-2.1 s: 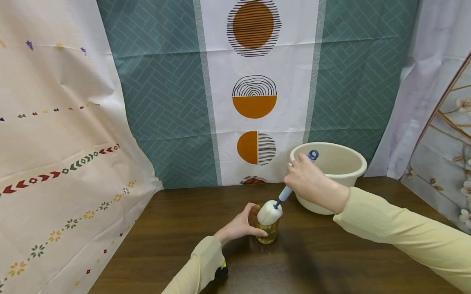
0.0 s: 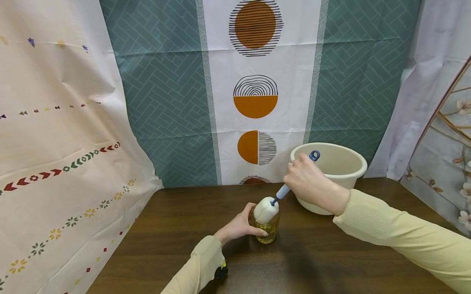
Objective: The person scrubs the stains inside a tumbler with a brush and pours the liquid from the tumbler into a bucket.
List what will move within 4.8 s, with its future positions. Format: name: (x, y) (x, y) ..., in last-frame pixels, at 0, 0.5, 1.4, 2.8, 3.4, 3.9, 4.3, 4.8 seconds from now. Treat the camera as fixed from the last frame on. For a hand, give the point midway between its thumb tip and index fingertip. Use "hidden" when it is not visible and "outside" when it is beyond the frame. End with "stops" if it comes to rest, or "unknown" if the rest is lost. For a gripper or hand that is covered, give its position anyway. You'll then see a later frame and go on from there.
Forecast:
sponge brush with blue handle: (283, 191) (286, 190) (289, 192) (284, 189) (288, 189) (290, 190) (293, 191) (293, 194)
right hand: (293, 179) (296, 178) (299, 181) (295, 179) (298, 179) (301, 180) (303, 182) (304, 184)

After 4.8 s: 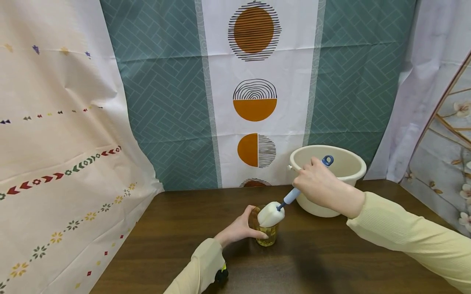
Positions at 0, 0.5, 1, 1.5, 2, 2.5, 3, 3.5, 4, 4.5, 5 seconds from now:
sponge brush with blue handle: (292, 195) (288, 197) (285, 195) (286, 194) (289, 193) (290, 194) (290, 197) (287, 198) (285, 201) (283, 202) (281, 205)
right hand: (303, 186) (299, 188) (295, 187) (296, 184) (300, 184) (302, 185) (301, 188) (298, 190) (294, 191) (292, 192) (288, 194)

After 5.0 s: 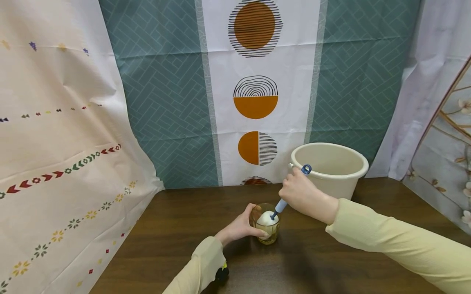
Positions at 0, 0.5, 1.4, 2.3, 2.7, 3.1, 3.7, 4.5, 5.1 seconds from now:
sponge brush with blue handle: (282, 204) (280, 204) (282, 203) (281, 198) (281, 195) (282, 193) stops
right hand: (289, 193) (287, 194) (288, 192) (287, 186) (288, 183) (289, 183) stops

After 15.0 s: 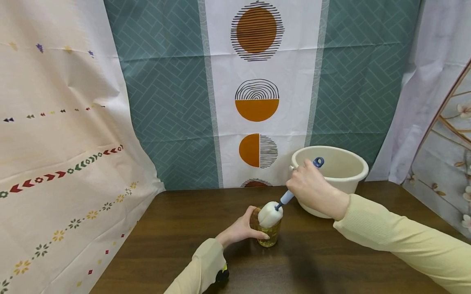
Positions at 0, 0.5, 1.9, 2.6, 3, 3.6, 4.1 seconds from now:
sponge brush with blue handle: (288, 196) (285, 198) (285, 198) (282, 201) stops
right hand: (297, 186) (293, 185) (294, 188) (290, 190) (288, 192) stops

